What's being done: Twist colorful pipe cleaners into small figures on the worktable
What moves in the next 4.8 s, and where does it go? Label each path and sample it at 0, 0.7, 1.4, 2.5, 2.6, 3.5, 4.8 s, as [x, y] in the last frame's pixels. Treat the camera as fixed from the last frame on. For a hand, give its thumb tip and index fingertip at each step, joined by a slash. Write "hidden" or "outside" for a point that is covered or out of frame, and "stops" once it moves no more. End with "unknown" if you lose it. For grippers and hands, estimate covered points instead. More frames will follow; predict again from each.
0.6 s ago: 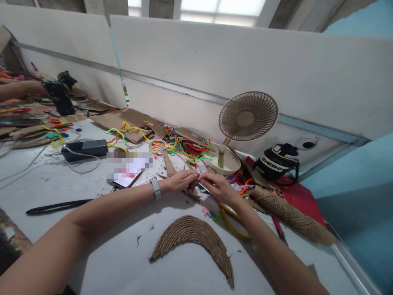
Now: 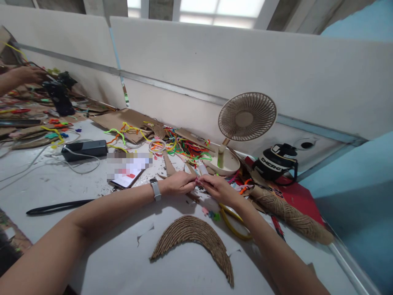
left hand: [196, 184]/[193, 188] [196, 190]/[195, 195] [194, 179]/[193, 187] [195, 178]/[193, 188] [195, 178]/[193, 188] [197, 183]/[195, 181] [197, 175]/[194, 179]
right hand: [199, 183]/[198, 187] [201, 188]/[200, 192] [201, 182]/[197, 175] [200, 178]/[199, 180] [200, 178]/[199, 180] [202, 179]/[202, 181] [197, 180]/[199, 183]

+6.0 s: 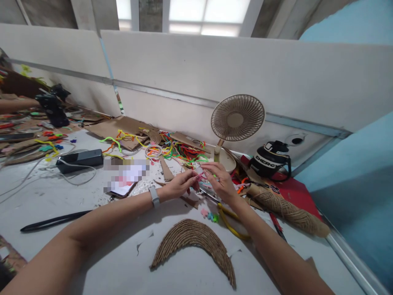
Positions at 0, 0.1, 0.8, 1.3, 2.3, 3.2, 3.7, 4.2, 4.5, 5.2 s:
left hand: [199, 178]/[198, 182] [198, 176]/[198, 180] [198, 175]/[197, 178] [197, 174]/[198, 179] [199, 180]/[198, 173] [195, 179]/[198, 176] [196, 177]/[197, 174] [194, 170]/[191, 177] [193, 169]/[190, 177] [194, 167]/[192, 181]
right hand: [208, 172]/[201, 169] [204, 173]/[200, 172] [201, 174]/[200, 174] [202, 174]/[202, 175] [201, 176]/[201, 176] [199, 179]/[199, 178] [200, 178]/[200, 176] [198, 176]/[198, 175] [196, 174]/[196, 176] [201, 180]/[195, 178]

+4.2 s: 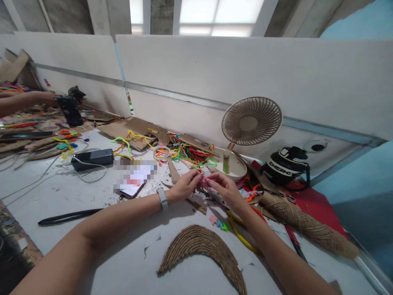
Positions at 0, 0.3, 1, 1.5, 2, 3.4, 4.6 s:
pink pipe cleaner: [204, 180] [203, 177] [203, 175] [212, 189] [210, 190] [214, 191] [220, 193]
left hand: [203, 175]/[200, 182] [202, 173]/[199, 181] [204, 172]/[201, 186] [211, 187]/[208, 195] [210, 191]/[206, 197] [211, 194]/[210, 191] [214, 191]/[211, 202]
right hand: [208, 182]/[207, 180] [206, 179]/[205, 181] [210, 185]/[204, 183] [216, 197]/[209, 191] [212, 199]/[207, 196] [218, 189]/[219, 197] [218, 192]/[223, 201]

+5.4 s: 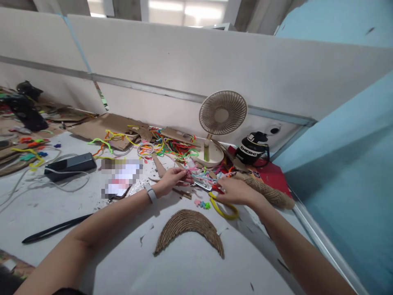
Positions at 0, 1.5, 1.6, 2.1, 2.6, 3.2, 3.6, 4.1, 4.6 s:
pink pipe cleaner: [187, 175] [181, 160] [182, 160] [185, 166] [188, 171] [188, 172] [188, 176] [190, 183] [196, 199]
scissors with red and yellow handles: [213, 191] [213, 181] [212, 180] [209, 181] [208, 183] [207, 186] [206, 183] [212, 181] [210, 182]
left hand: [190, 171]/[190, 174] [180, 159]/[180, 165] [182, 160]/[182, 166] [188, 169]/[187, 175] [190, 173]/[190, 180] [191, 174]/[191, 181] [191, 176]/[190, 183] [192, 186]/[193, 185] [200, 204]/[202, 201]
right hand: [217, 195]/[218, 190] [214, 192]/[216, 180] [213, 191]/[216, 178] [210, 190]/[212, 177] [207, 192]/[212, 180] [203, 193]/[211, 187] [206, 187]/[215, 181] [212, 184]/[222, 180] [212, 187]/[221, 180]

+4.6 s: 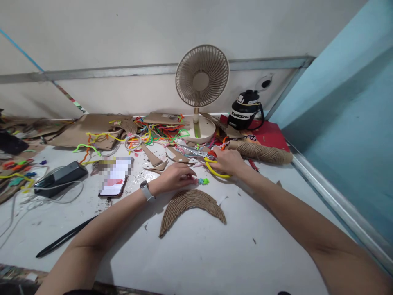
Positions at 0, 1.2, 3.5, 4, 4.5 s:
yellow pipe cleaner: hidden hidden [154, 124] [151, 97] [196, 136]
left hand: [196, 182]/[198, 179] [159, 133]/[159, 135] [154, 124]/[156, 124] [145, 95]/[145, 95] [192, 141]/[193, 142]

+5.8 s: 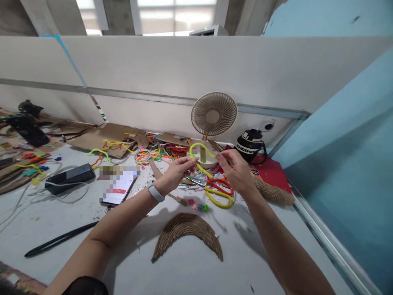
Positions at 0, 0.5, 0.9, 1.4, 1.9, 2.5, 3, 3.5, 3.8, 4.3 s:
yellow pipe cleaner: [199, 152] [202, 157] [203, 162] [202, 171] [200, 179] [200, 163] [198, 162] [206, 165] [208, 165] [202, 158]
left hand: [200, 164]/[197, 170] [201, 166]/[197, 173] [199, 174]/[195, 178] [194, 181]/[189, 183] [199, 190]/[193, 193] [197, 160]/[194, 168] [193, 156]/[192, 164] [195, 155]/[191, 170] [199, 165]/[195, 177] [195, 160]/[192, 169]
right hand: [214, 157]/[214, 159] [211, 159]/[214, 170] [212, 163]/[217, 174] [225, 155]/[230, 166] [203, 176]/[206, 179] [206, 167]/[206, 171] [196, 172]/[195, 177] [205, 163]/[208, 173] [203, 166]/[209, 176] [195, 170]/[198, 177]

